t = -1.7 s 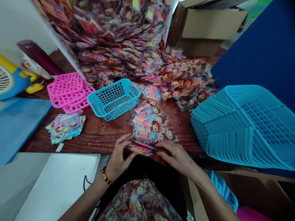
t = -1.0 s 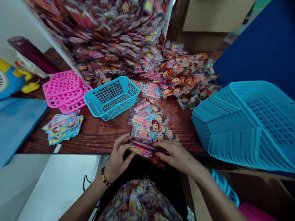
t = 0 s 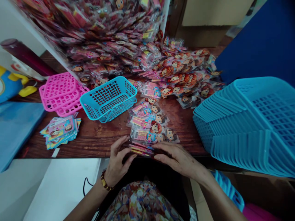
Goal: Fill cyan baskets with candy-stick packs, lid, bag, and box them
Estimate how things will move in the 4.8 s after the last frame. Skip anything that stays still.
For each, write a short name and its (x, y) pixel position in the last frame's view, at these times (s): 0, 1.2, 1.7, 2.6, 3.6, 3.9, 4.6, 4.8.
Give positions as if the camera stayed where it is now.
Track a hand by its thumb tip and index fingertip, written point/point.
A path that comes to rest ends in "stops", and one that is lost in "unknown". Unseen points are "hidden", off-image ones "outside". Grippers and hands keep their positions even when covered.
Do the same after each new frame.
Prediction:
left hand: (133, 154)/(132, 149) (132, 154)/(134, 147) (133, 153)/(133, 152) (129, 155)/(130, 155) (135, 154)/(132, 142) (134, 154)/(132, 148) (138, 151)/(135, 148) (135, 154)/(135, 151)
right hand: (156, 156)/(151, 147) (157, 152)/(151, 148) (155, 149)/(150, 148) (158, 152)/(155, 152) (156, 138)/(154, 135) (158, 136)/(160, 135) (160, 139)/(160, 122) (163, 142)/(162, 134)

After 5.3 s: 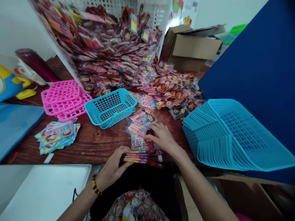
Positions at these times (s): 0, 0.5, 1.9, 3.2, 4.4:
stack of candy-stick packs: (141, 158) (139, 158) (141, 157) (142, 155) (144, 153)
candy-stick pack with cartoon girl: (141, 132) (141, 149) hidden hidden hidden
left hand: (129, 161)/(130, 153) (130, 162)/(132, 157) (133, 163)/(134, 157) (133, 159)/(134, 153) (133, 159)/(134, 154)
right hand: (145, 137)/(146, 132) (148, 150)/(143, 150) (145, 146)/(144, 149) (148, 142)/(151, 135) (141, 125)/(141, 118)

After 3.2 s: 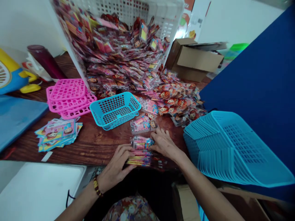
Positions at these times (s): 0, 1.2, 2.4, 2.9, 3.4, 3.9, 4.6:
right hand: (150, 147)/(153, 140) (144, 129)/(143, 122) (148, 110)/(148, 102) (158, 126)/(156, 123) (153, 121)/(154, 117) (149, 139)/(150, 133) (149, 120)/(151, 111)

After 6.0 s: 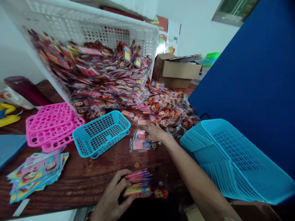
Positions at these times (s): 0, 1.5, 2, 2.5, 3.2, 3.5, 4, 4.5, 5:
pink candy-stick pack: hidden hidden hidden hidden hidden hidden (158, 121) (145, 144) (142, 146)
right hand: (148, 138)/(144, 130) (146, 130)/(144, 120) (132, 117)/(132, 112) (135, 121)/(138, 114) (141, 178)/(132, 166) (140, 181)/(137, 168) (154, 130)/(151, 125) (160, 139)/(154, 137) (143, 149)/(144, 146)

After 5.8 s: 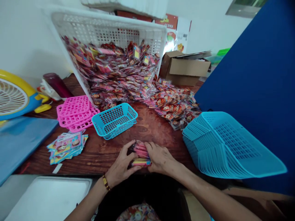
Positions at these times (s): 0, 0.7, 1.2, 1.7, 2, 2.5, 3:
cyan plastic basket: (114, 120) (126, 132) (145, 151) stops
stack of candy-stick packs: (144, 155) (158, 150) (144, 150) (142, 152) (143, 152) (142, 152) (145, 151)
left hand: (139, 168)/(140, 160) (109, 148)/(111, 149) (121, 167)/(127, 166) (122, 166)/(126, 166) (120, 167)/(122, 155) (133, 154)/(131, 158) (136, 151)/(141, 148)
right hand: (149, 167)/(143, 145) (164, 172)/(158, 143) (149, 162)/(146, 142) (144, 163)/(140, 143) (144, 162)/(138, 140) (149, 150)/(143, 142) (152, 149)/(147, 141)

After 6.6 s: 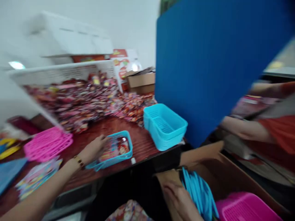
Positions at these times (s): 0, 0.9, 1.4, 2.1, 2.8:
cyan plastic basket: hidden (98, 150) (85, 147) (80, 142) (83, 146)
stack of candy-stick packs: hidden (102, 148) (91, 145) (84, 143) (87, 145)
handful of candy-stick packs: hidden (131, 117) (132, 113) (122, 126) (122, 127)
right hand: (164, 189)/(160, 190) (122, 146)/(119, 140) (128, 119)/(128, 115) (124, 135)/(124, 135) (114, 151)/(117, 137)

